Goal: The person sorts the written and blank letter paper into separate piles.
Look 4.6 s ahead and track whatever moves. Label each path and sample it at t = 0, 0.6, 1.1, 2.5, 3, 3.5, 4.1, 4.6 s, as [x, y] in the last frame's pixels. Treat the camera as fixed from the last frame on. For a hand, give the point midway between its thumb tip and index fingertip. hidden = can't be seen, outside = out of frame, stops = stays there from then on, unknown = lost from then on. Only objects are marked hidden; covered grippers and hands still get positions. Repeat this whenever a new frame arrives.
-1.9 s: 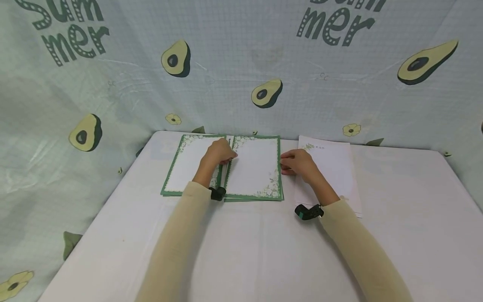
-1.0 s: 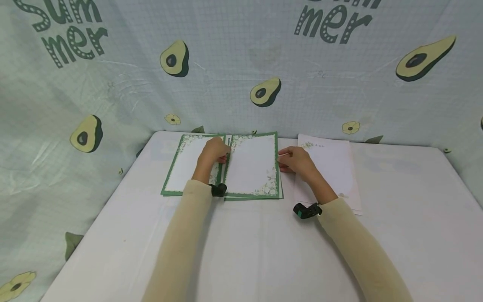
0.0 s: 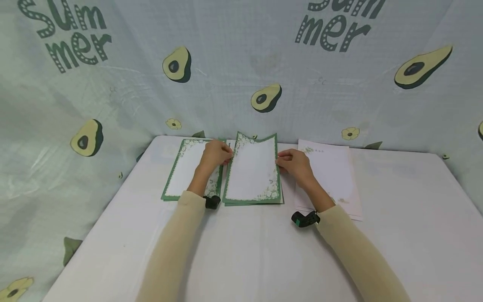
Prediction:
green-bordered letter paper: [253, 169] [249, 167] [245, 163] [226, 159] [219, 159] [208, 161] [196, 163] [194, 164]
left hand: [230, 155] [222, 153] [215, 151] [196, 149] [189, 150] [177, 150] [167, 151] [167, 152]
right hand: [274, 158] [270, 156] [266, 154] [250, 150] [243, 152] [231, 154] [220, 157] [217, 157]

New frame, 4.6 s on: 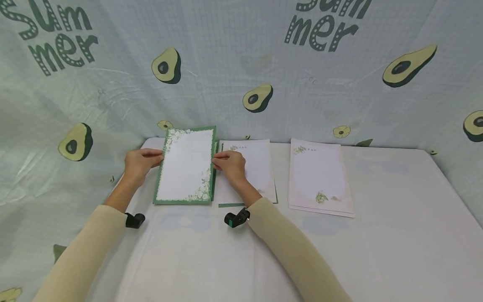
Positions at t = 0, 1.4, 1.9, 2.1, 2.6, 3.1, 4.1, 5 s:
left hand: [159, 154] [163, 161] [181, 161] [195, 163] [212, 170] [217, 168] [222, 156] [223, 149]
right hand: [209, 158] [214, 160] [233, 160] [241, 160] [258, 163] [267, 161] [269, 158] [269, 153]

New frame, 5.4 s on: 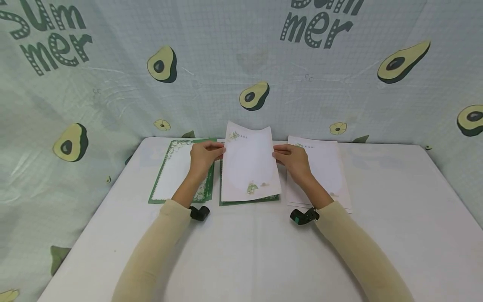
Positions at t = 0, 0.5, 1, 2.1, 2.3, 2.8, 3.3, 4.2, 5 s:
pink floral letter paper: [250, 163] [253, 159] [256, 156] [278, 158] [284, 159] [297, 160] [303, 160] [308, 157] [316, 159]
left hand: [222, 147] [223, 144] [226, 143] [245, 145] [251, 146] [263, 147] [267, 146] [272, 145] [281, 147]
right hand: [270, 151] [273, 150] [279, 149] [303, 150] [309, 152] [323, 154] [329, 152] [336, 150] [346, 152]

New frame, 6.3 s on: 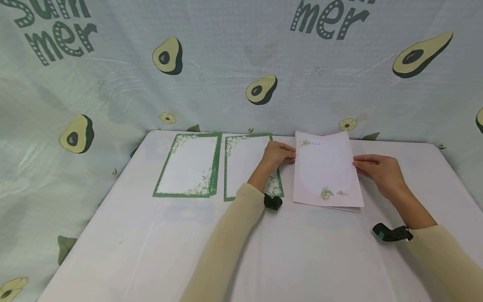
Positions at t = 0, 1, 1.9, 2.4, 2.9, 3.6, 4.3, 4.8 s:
left hand: [293, 153] [286, 151] [254, 155] [233, 160] [220, 157] [219, 158] [222, 158] [227, 151]
right hand: [351, 160] [351, 160] [305, 163] [290, 163] [277, 163] [275, 159] stops

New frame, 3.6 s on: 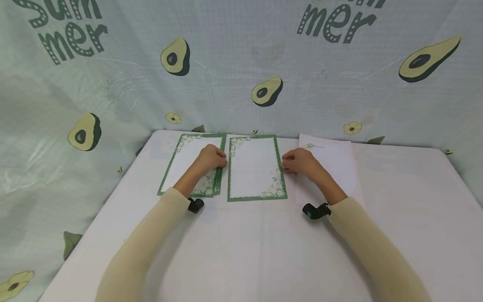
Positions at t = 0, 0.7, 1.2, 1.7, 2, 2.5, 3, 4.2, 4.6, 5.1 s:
green-bordered letter paper: [256, 167] [255, 167] [256, 166] [257, 168] [256, 169] [257, 170] [256, 171] [261, 156] [258, 155] [252, 155]
left hand: [224, 159] [227, 158] [231, 152] [232, 155] [231, 157] [231, 158] [227, 162] [230, 145] [227, 146] [220, 145]
right hand: [279, 161] [276, 159] [276, 159] [276, 159] [275, 160] [276, 161] [277, 162] [285, 148] [284, 148] [277, 147]

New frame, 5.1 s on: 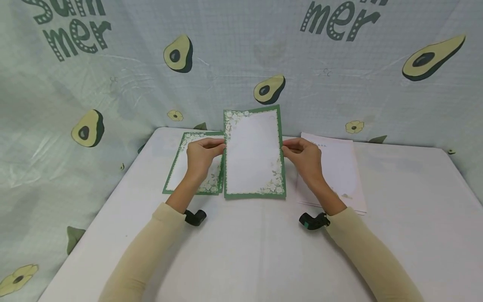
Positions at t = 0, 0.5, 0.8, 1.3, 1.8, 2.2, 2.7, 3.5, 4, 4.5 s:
green-bordered letter paper: [254, 153] [245, 153] [238, 154] [228, 154] [220, 153] [214, 152] [205, 154] [196, 156] [197, 158] [197, 162]
left hand: [222, 143] [211, 143] [205, 144] [196, 144] [188, 143] [183, 140] [177, 140] [171, 141] [173, 145] [175, 151]
right hand: [279, 145] [270, 146] [264, 147] [255, 147] [247, 148] [239, 146] [230, 149] [219, 149] [219, 150] [221, 154]

